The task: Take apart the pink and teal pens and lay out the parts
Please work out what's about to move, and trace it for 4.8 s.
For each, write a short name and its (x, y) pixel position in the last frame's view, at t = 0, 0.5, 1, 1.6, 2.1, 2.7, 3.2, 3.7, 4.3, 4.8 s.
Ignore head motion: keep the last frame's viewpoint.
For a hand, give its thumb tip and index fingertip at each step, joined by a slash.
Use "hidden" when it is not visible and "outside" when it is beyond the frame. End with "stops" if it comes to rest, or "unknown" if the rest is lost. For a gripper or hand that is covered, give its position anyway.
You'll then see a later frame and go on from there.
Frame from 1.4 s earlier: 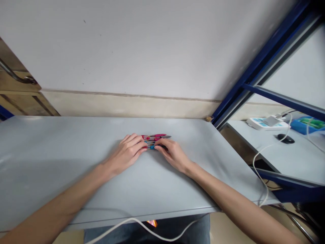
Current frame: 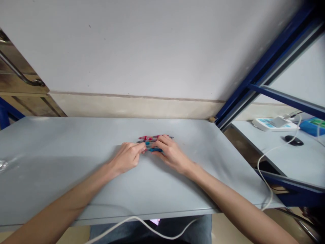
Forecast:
teal pen grip section: (155, 150) (158, 149) (158, 148) hidden hidden hidden hidden hidden hidden (154, 176)
red ink refill: hidden hidden (151, 148) (153, 148) (153, 141) (167, 139) (163, 166) stops
left hand: (138, 151)/(144, 155) (140, 152)/(145, 155) (148, 150)/(148, 149) (148, 150)/(146, 153) (145, 144)/(143, 151) (150, 152)/(151, 150) (146, 159)/(148, 158) (147, 158)/(148, 157) (145, 152)/(146, 151) (151, 158)/(149, 163)
right hand: (152, 152)/(150, 149) (154, 151)/(153, 149) (162, 146)/(157, 149) (156, 148)/(152, 150) (164, 141)/(166, 148) (168, 135)/(168, 143) (154, 163)/(157, 171) (153, 167)/(154, 168) (163, 152)/(167, 158) (159, 159)/(165, 162)

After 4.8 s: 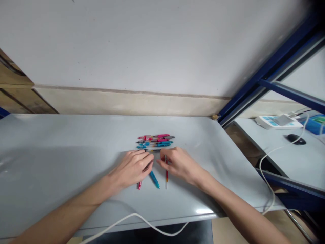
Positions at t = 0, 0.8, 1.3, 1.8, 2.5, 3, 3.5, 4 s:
teal pen grip section: (154, 180) (148, 176) (149, 175) (160, 173) stops
black pen grip section: (157, 151) (157, 151) (157, 151) (165, 149) (163, 144) (156, 142) (160, 142) (156, 144)
black and clear pen barrel: (151, 151) (151, 151) (151, 151) (151, 150) (151, 146) (147, 142) stops
left hand: (151, 161)/(149, 165) (147, 155)/(147, 160) (150, 156)/(149, 161) (147, 150)/(150, 153) (146, 147)/(149, 146) (141, 141)/(143, 149) (145, 143)/(145, 147) (142, 143)/(144, 149)
right hand: (160, 161)/(165, 164) (144, 183)/(151, 168) (147, 176)/(150, 177) (167, 159)/(177, 165) (161, 144)/(159, 147) (156, 141)/(154, 142) (155, 143)/(154, 140) (164, 143)/(156, 147)

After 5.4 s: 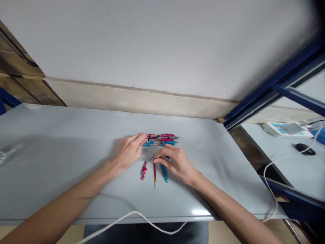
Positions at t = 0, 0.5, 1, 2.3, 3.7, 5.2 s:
black ink refill: (154, 138) (153, 138) (155, 139) (162, 143) (156, 172) (156, 172)
left hand: (143, 140)/(146, 145) (144, 139)/(145, 146) (148, 143)/(148, 148) (154, 148)/(157, 149) (146, 151)/(145, 152) (149, 143)/(148, 150)
right hand: (156, 158)/(157, 161) (153, 161)/(151, 165) (169, 154)/(165, 154) (173, 136)/(169, 140) (165, 145)/(165, 150) (164, 142)/(160, 143)

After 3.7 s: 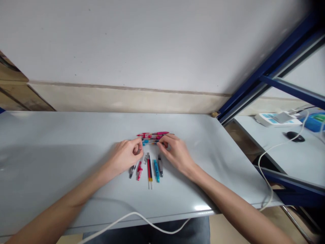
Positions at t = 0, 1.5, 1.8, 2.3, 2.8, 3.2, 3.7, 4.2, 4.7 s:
teal pen grip section: hidden (161, 142) (160, 144) (158, 145) (155, 145) hidden hidden hidden (160, 164)
left hand: (140, 151)/(140, 152) (142, 142)/(142, 150) (142, 145)/(146, 150) (143, 146)/(145, 153) (148, 147)/(148, 150) (140, 147)/(152, 142) (137, 140)/(139, 146) (139, 141)/(141, 147) (139, 141)/(140, 149)
right hand: (159, 143)/(160, 148) (158, 140)/(153, 142) (155, 143)/(154, 144) (154, 146)/(152, 145) (161, 145)/(150, 146) (160, 146)/(149, 144) (168, 136)/(165, 141) (148, 165)/(151, 169) (147, 166)/(147, 172)

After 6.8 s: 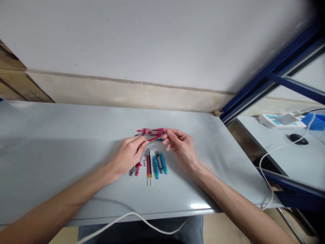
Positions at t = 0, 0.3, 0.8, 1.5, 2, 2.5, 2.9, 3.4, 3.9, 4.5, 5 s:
red ink refill: (156, 138) (155, 138) (158, 148) (152, 166) stops
teal pen grip section: (166, 139) (166, 139) (166, 139) (164, 137) (163, 135) (161, 139) (156, 132) (154, 136) (158, 136) (158, 139) (155, 135)
left hand: (147, 142)/(147, 148) (148, 142)/(147, 148) (137, 133)/(143, 129) (143, 141)/(141, 144) (142, 138)/(144, 135) (144, 139)/(144, 146) (139, 136)/(138, 143) (143, 138)/(142, 145) (142, 138)/(140, 145) (142, 138)/(142, 145) (135, 144)/(151, 138)
right hand: (168, 130)/(164, 130) (163, 134)/(161, 136) (166, 132)/(167, 139) (156, 143)/(157, 146) (162, 136)/(159, 138) (155, 140)/(155, 139) (153, 134)/(150, 134) (157, 136)/(154, 139) (157, 137)/(154, 136) (158, 139)/(154, 138) (165, 140)/(149, 136)

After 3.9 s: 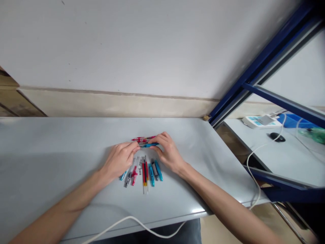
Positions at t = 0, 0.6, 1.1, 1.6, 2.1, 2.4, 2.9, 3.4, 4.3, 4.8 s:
teal pen grip section: (151, 145) (152, 147) (149, 145) (150, 151) (151, 158) (151, 163) (152, 165) (163, 149) (162, 167) (162, 167)
teal and clear pen barrel: (141, 146) (141, 148) hidden hidden hidden hidden hidden hidden hidden (126, 148)
black ink refill: hidden hidden hidden (142, 144) (140, 144) (139, 144) (139, 144) (139, 144) (144, 147) (152, 156)
left hand: (136, 148)/(135, 155) (136, 148)/(137, 154) (130, 154)/(145, 146) (136, 146)/(135, 151) (133, 144)/(133, 150) (132, 145)/(133, 150) (132, 144)/(133, 149) (132, 145)/(133, 150) (139, 149)/(140, 155) (133, 145)/(136, 141)
right hand: (150, 146)/(148, 144) (152, 147)/(148, 147) (158, 147)/(143, 145) (155, 142)/(152, 145) (140, 163)/(140, 169) (140, 165)/(139, 170) (141, 168)/(138, 172) (159, 148)/(154, 149) (151, 147)/(147, 143) (151, 141)/(152, 153)

